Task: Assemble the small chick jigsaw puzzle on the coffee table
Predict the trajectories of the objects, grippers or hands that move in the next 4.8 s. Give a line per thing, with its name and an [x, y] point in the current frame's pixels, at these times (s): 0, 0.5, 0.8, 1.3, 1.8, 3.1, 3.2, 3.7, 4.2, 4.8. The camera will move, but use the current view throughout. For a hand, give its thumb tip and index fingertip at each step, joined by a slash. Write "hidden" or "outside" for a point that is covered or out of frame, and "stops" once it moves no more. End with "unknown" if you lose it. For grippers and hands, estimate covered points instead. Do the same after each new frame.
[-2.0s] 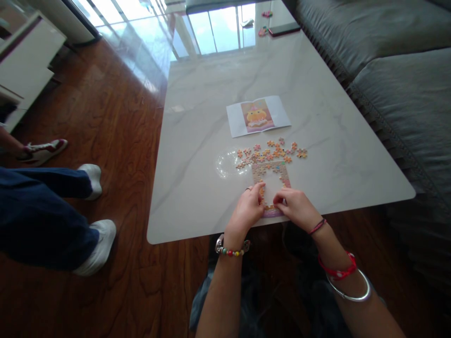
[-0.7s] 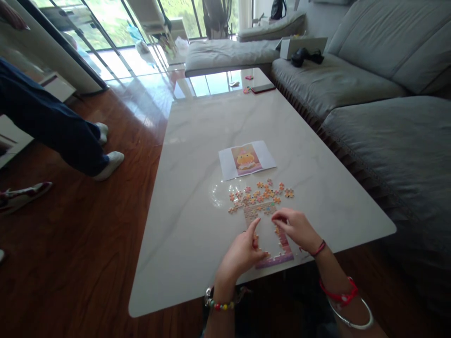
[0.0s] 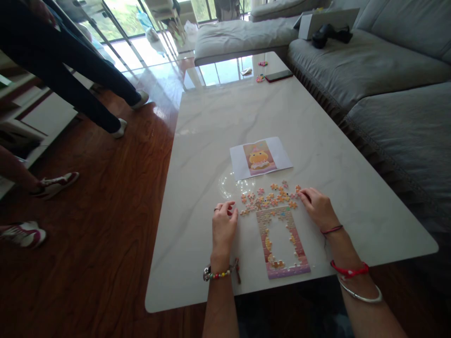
left hand: [235, 210]/[236, 204] [240, 211]/[241, 207] [245, 210]/[246, 205] [254, 210]/[256, 206] [256, 208]/[258, 204] [277, 240]/[281, 235] [277, 244]/[282, 240] [280, 255]/[283, 252] [280, 258]/[284, 251] [282, 263]/[287, 254]
right hand: [300, 194]/[298, 198] [305, 197]/[303, 197] [305, 197]/[304, 197] [311, 197]/[309, 198] [313, 198]/[310, 199] [297, 256]/[293, 253] [298, 260]/[297, 258] [299, 260]/[293, 256] [298, 264]/[293, 260] [291, 258]/[284, 260]

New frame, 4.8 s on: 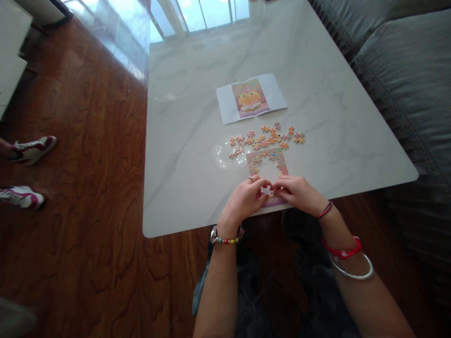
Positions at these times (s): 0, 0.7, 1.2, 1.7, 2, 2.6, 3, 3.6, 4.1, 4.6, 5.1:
left hand: [266, 196]/[272, 188] [267, 198]/[271, 189] [271, 196]/[272, 186] [270, 197]/[273, 182] [272, 197]/[273, 181] [228, 152]/[227, 147] [224, 143]/[224, 141] [222, 147]/[222, 146] stops
right hand: [275, 191]/[269, 194] [276, 192]/[270, 195] [274, 193]/[270, 196] [278, 194]/[277, 199] [274, 194]/[275, 199] [300, 142]/[297, 144] [305, 134]/[303, 132] [304, 139]/[300, 135] [301, 137]/[298, 136] [298, 138]/[298, 138] [297, 137]/[297, 137]

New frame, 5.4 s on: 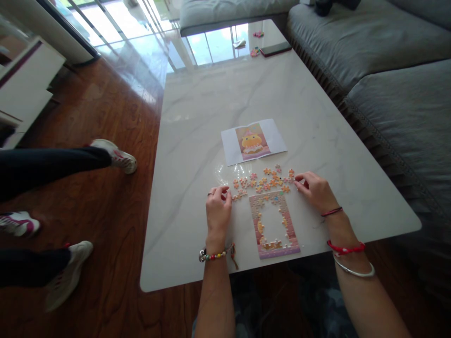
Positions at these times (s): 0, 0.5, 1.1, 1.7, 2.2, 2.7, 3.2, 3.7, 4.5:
pink jigsaw piece: hidden hidden hidden [254, 175] [268, 196] [273, 204] [266, 203] [270, 206] [270, 209]
left hand: [229, 193]/[230, 190] [229, 193]/[230, 190] [230, 193]/[231, 190] [217, 195]/[220, 193] [232, 201]/[235, 197] [257, 212]/[262, 207] [256, 206]/[260, 202] stops
right hand: [296, 183]/[295, 182] [284, 191]/[282, 190] [292, 180]/[290, 177] [254, 177]/[255, 177] [268, 194]/[265, 189] [277, 204]/[270, 200] [269, 204]/[267, 203] [273, 205]/[267, 204] [269, 204]/[268, 203]

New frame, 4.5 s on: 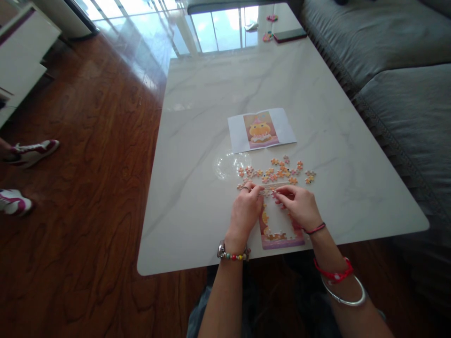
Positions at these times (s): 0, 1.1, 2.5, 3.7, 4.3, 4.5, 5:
pink jigsaw piece: [276, 199] [272, 194] [276, 197] [305, 190] stops
left hand: [261, 196]/[265, 191] [262, 199]/[270, 193] [262, 199]/[269, 190] [234, 184]/[235, 177] [238, 180]/[239, 175] [241, 178]/[242, 174] [242, 180]/[243, 176]
right hand: [276, 194]/[274, 193] [276, 192]/[273, 193] [276, 200]/[276, 197] [305, 192]/[305, 190] [322, 176]/[320, 174] [317, 176]/[316, 171] [316, 178]/[313, 173]

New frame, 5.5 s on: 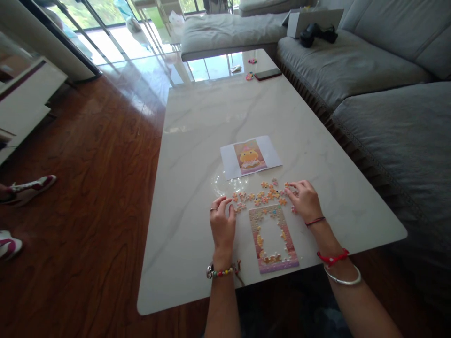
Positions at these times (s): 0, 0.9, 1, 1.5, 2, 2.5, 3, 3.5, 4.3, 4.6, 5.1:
pink jigsaw piece: [295, 210] [295, 210] [295, 210] [295, 210] [295, 210] [295, 210] [295, 210] [295, 210] [294, 209] [292, 207] [268, 218]
peach and pink jigsaw piece: hidden [275, 191] [268, 211] [260, 221] stops
left hand: [231, 205]/[233, 200] [222, 207]/[224, 202] [229, 208]/[230, 201] [254, 221]/[256, 219] [256, 219]/[258, 219] [253, 220]/[258, 218] [255, 220]/[258, 218] [257, 219]/[258, 219] [250, 211]/[251, 214] [253, 212]/[254, 215] [262, 219]/[262, 217]
right hand: [287, 187]/[288, 184] [275, 191]/[276, 190] [271, 209]/[272, 209] [266, 223]/[265, 221] [266, 220]/[266, 222] [266, 225]/[265, 226] [270, 226]/[262, 221] [298, 196]/[294, 192] [296, 210]/[298, 211] [293, 209]/[295, 210] [271, 220]/[271, 219]

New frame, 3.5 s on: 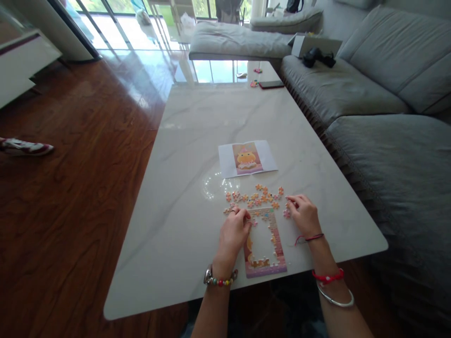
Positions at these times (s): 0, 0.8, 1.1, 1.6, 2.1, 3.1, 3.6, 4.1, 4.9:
pink jigsaw piece: [287, 213] [286, 215] [284, 213] [260, 222] stops
pale multicolored jigsaw piece: [290, 198] [290, 198] [290, 198] [290, 198] [290, 198] [290, 198] [282, 193] [267, 210] [263, 218]
left hand: [248, 221]/[249, 222] [243, 213]/[243, 215] [245, 214]/[246, 217] [253, 222]/[254, 220] [256, 220]/[254, 220] [256, 221]/[257, 221] [236, 209]/[236, 212] [248, 218]/[248, 219] [254, 216]/[251, 215]
right hand: [291, 202]/[287, 199] [287, 216]/[289, 217] [285, 215]/[287, 216] [262, 224]/[262, 223] [261, 222]/[263, 226] [269, 217]/[263, 219] [283, 200]/[279, 193] [268, 211]/[266, 210] [261, 219]/[259, 221]

